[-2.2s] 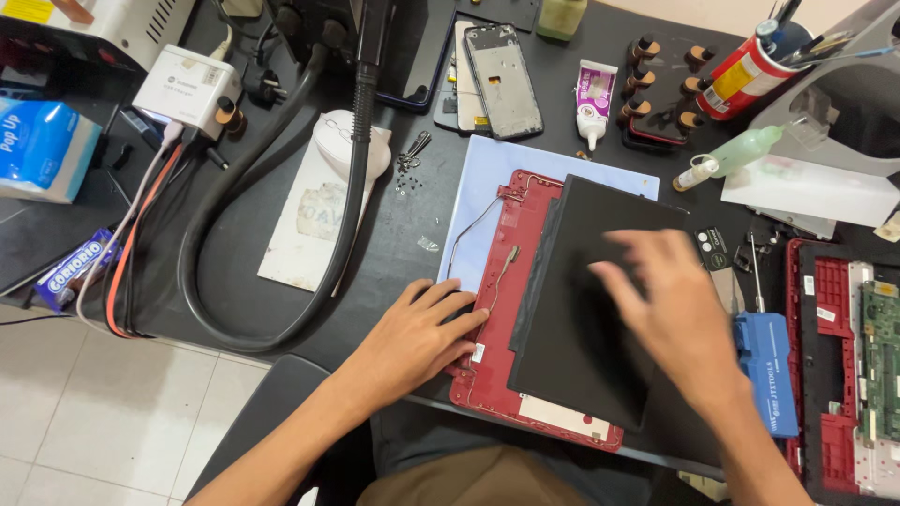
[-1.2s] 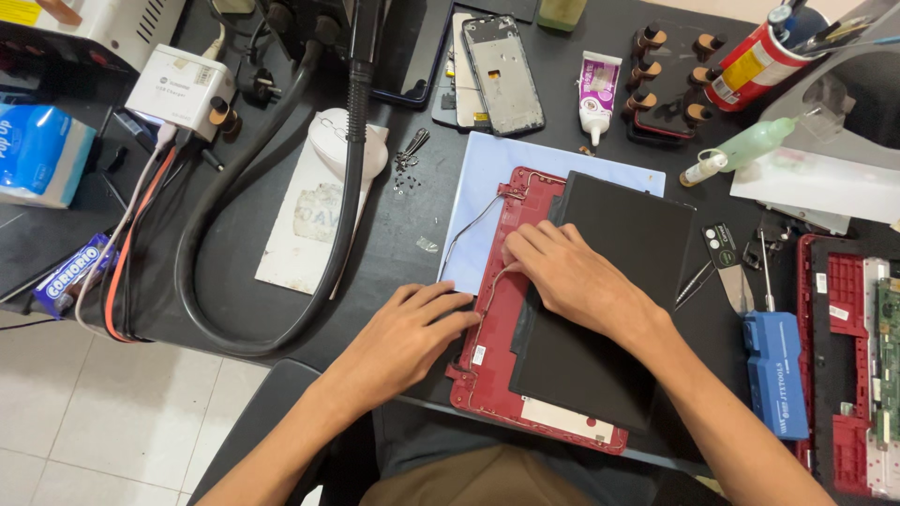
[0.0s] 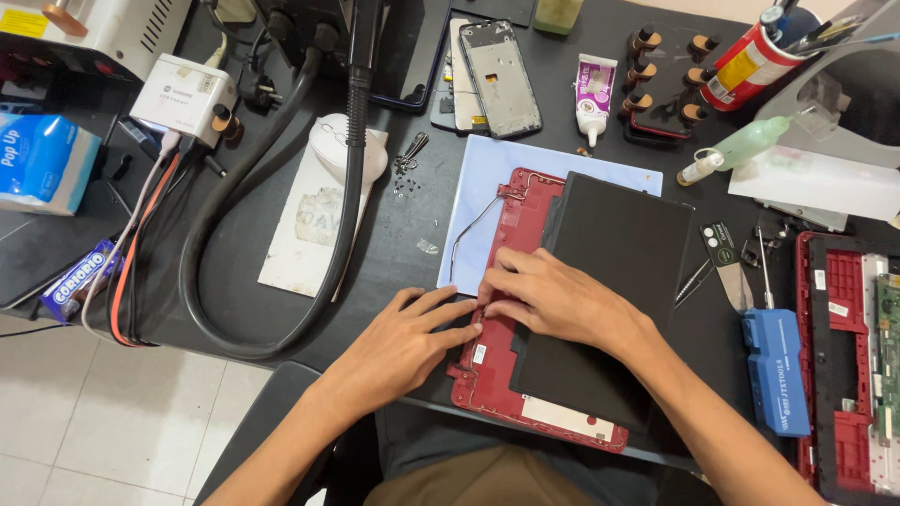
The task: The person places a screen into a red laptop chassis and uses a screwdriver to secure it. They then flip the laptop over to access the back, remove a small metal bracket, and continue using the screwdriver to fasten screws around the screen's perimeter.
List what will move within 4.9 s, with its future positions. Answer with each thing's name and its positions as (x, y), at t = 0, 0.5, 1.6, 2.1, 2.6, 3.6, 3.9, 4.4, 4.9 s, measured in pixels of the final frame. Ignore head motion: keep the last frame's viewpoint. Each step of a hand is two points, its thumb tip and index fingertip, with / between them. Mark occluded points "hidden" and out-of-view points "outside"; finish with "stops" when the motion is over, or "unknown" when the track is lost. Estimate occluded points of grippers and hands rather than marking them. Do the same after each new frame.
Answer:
red laptop lid chassis: (547, 311) (548, 309) (549, 313) (549, 312) (549, 312) (559, 314) (566, 319) (576, 316) (580, 290)
thin display cable with connector: (487, 295) (485, 297) (499, 283) (495, 281) (494, 277) (534, 269) stops
left hand: (438, 353)/(474, 330) (441, 354)/(474, 323) (466, 349)/(485, 298) (468, 347)/(485, 295) (470, 346)/(483, 299) (482, 343)/(489, 303) (494, 376)/(492, 297) (485, 432)/(497, 295) (502, 418)/(507, 274)
right hand: (491, 315)/(490, 300) (494, 311)/(499, 297) (501, 291)/(507, 276) (496, 285)/(503, 273) (503, 274)/(505, 263) (561, 249)/(557, 234) (686, 303)/(693, 279) (668, 327)/(694, 291) (671, 304)/(666, 281)

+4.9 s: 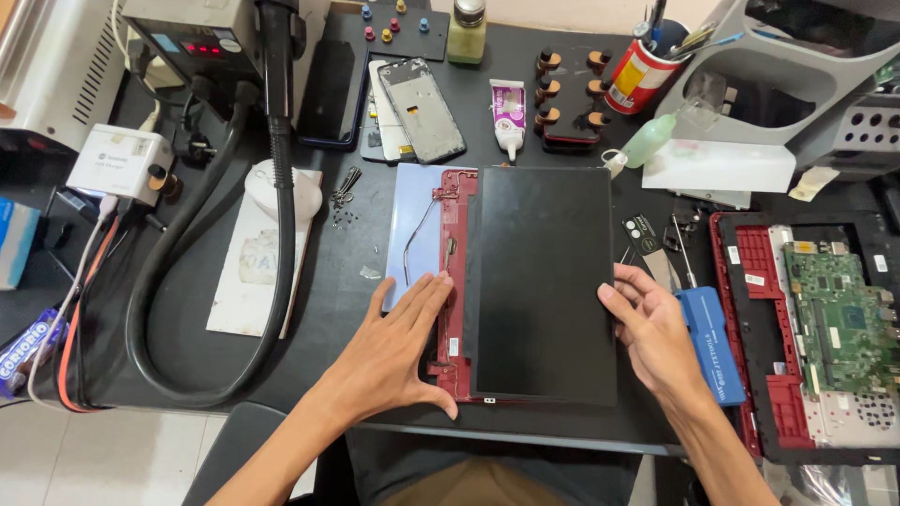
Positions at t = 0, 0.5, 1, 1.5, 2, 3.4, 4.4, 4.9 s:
black laptop screen panel: (543, 285) (530, 286) stops
left hand: (458, 418)/(444, 281) (454, 406)/(445, 275) (458, 413)/(463, 293) (461, 412)/(465, 296) (459, 413)/(466, 297) (462, 411)/(475, 306) (493, 395)/(529, 369) (504, 403)/(523, 361)
right hand: (605, 290)/(599, 271) (589, 290)/(583, 274) (584, 286)/(577, 270) (582, 289)/(581, 270) (578, 293)/(592, 266) (584, 298)/(597, 269) (609, 281)/(615, 270) (629, 266)/(634, 255)

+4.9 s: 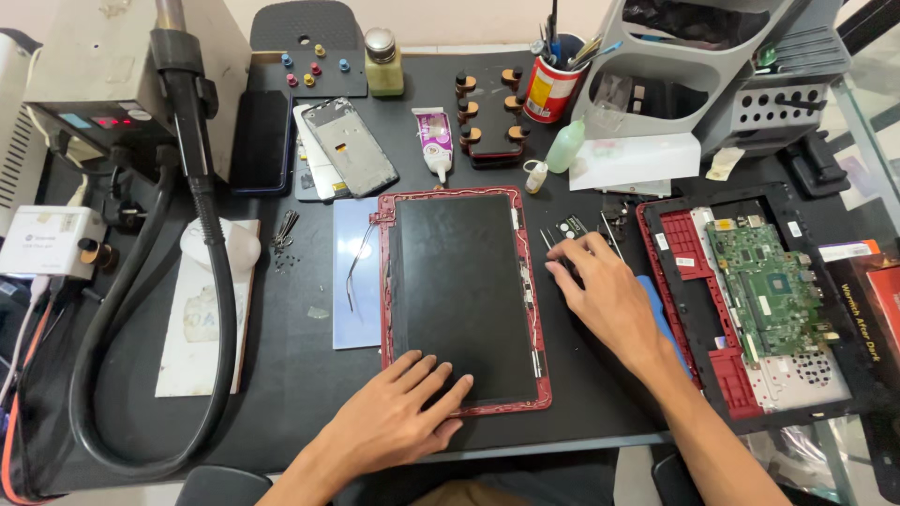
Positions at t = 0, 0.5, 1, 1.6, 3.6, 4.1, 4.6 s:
black and blue precision screwdriver: hidden hidden hidden hidden hidden (396, 251) (367, 250)
left hand: (453, 422)/(463, 378) (462, 347)/(467, 322) (441, 329)/(445, 305) (433, 327)/(440, 303) (430, 322)/(435, 286) (402, 283)/(392, 275) (375, 278)/(388, 295)
right hand: (552, 268)/(556, 257) (506, 145)/(510, 123) (582, 137)/(578, 135) (635, 182)/(629, 174) unknown

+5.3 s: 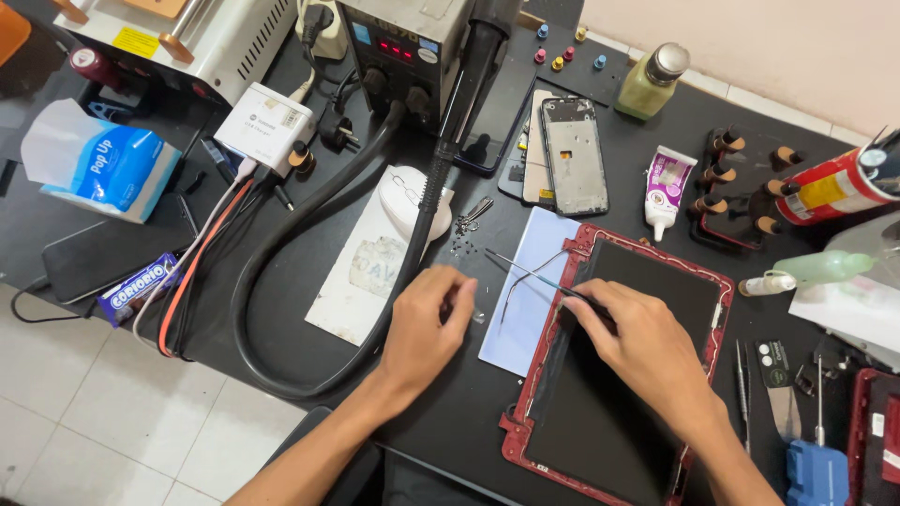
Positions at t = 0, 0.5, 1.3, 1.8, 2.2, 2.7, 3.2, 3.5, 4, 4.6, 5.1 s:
black and blue precision screwdriver: (570, 292) (578, 301) (648, 376) (682, 396) (677, 399) (672, 398) (648, 407) (643, 407) (651, 405) (635, 419) (677, 458)
left hand: (473, 287)/(464, 292) (480, 282)/(473, 265) (514, 317)/(528, 329) (519, 321)/(524, 354) (518, 324)/(525, 353) (521, 323)/(529, 354) (519, 320)/(523, 353) (522, 322)/(525, 354) (525, 328)/(529, 357) (523, 327)/(527, 357) (527, 352)/(535, 324)
right hand: (572, 304)/(580, 293) (582, 317)/(585, 304) (676, 396)/(700, 363) (715, 418)/(755, 406) (710, 420)/(748, 412) (704, 419)/(742, 408) (667, 427)/(701, 416) (659, 425)/(693, 415) (667, 420)/(697, 410) (636, 435)/(674, 431) (680, 467)/(778, 475)

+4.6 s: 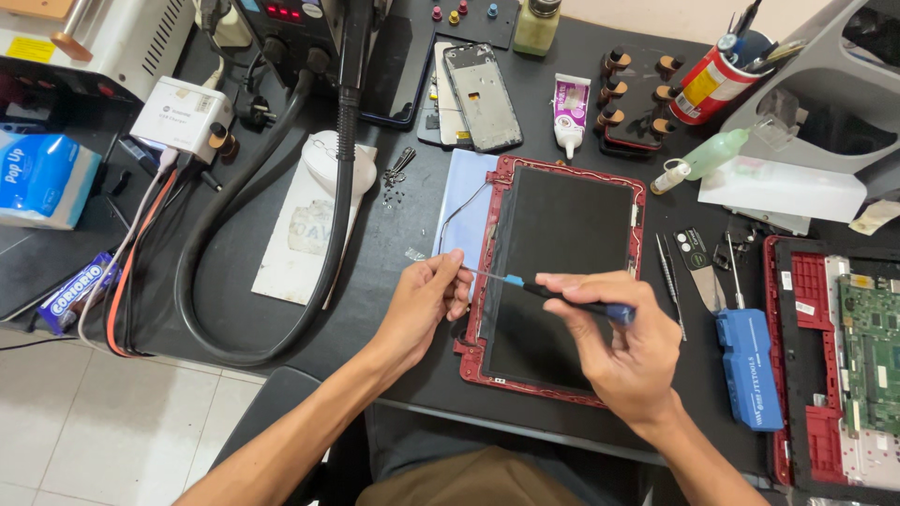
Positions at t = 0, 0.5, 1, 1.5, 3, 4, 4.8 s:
black and blue precision screwdriver: (548, 292) (586, 315) (549, 393) (540, 396) (565, 388) (561, 392) (588, 390)
left hand: (456, 254)/(466, 282) (458, 269)/(463, 245) (473, 395)/(508, 334) (476, 394)/(507, 336) (497, 381)/(521, 351) (495, 386)/(516, 363) (515, 390)/(514, 368)
right hand: (553, 309)/(578, 292) (595, 327)/(659, 299) (567, 403)/(592, 392) (553, 408)/(574, 404) (572, 405)/(591, 392) (565, 415)/(592, 402) (607, 404)/(664, 399)

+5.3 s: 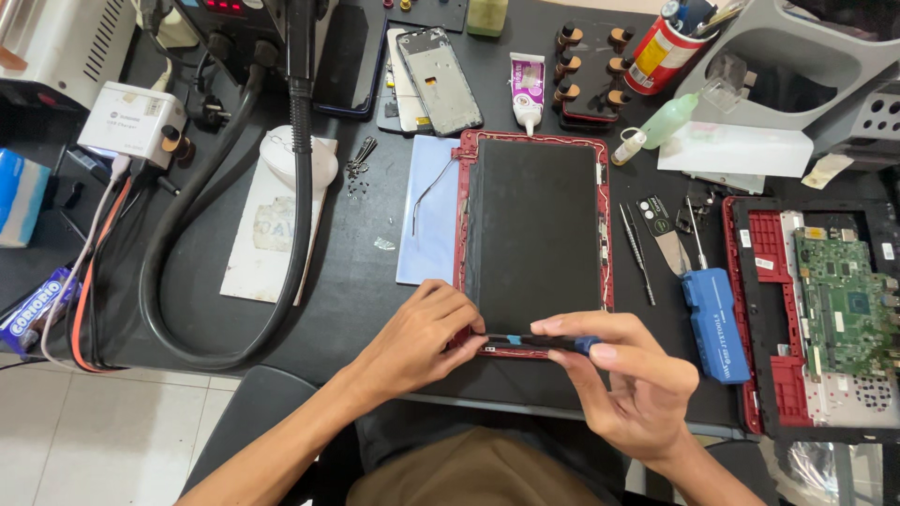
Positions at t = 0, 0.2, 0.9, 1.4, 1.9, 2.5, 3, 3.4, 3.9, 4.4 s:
black laptop screen panel: (533, 245) (533, 245) (533, 245) (533, 245) (533, 245) (533, 245) (540, 251) (538, 271) (525, 255) (520, 252)
red laptop lid chassis: (533, 245) (533, 245) (533, 245) (533, 245) (533, 245) (533, 245) (540, 252) (536, 273) (523, 259) (518, 256)
black and blue precision screwdriver: (540, 342) (532, 345) (524, 347) (524, 348) (523, 351) (528, 361) (614, 270) (658, 331) (638, 315) (642, 279)
left hand: (486, 346)/(477, 332) (477, 369)/(486, 327) (471, 363)/(491, 326) (472, 358)/(492, 326) (470, 362)/(492, 328) (472, 361)/(491, 329) (474, 365)/(485, 335) (534, 417)/(542, 377) (539, 365)/(559, 312) (538, 363)/(559, 307)
right hand: (559, 360)/(596, 341) (548, 362)/(567, 342) (534, 366)/(552, 347) (534, 375)/(558, 353) (528, 374)/(554, 355) (517, 384)/(553, 361) (610, 278)/(623, 249) (628, 334)/(648, 307) (620, 310)/(636, 284) (617, 287)/(639, 263)

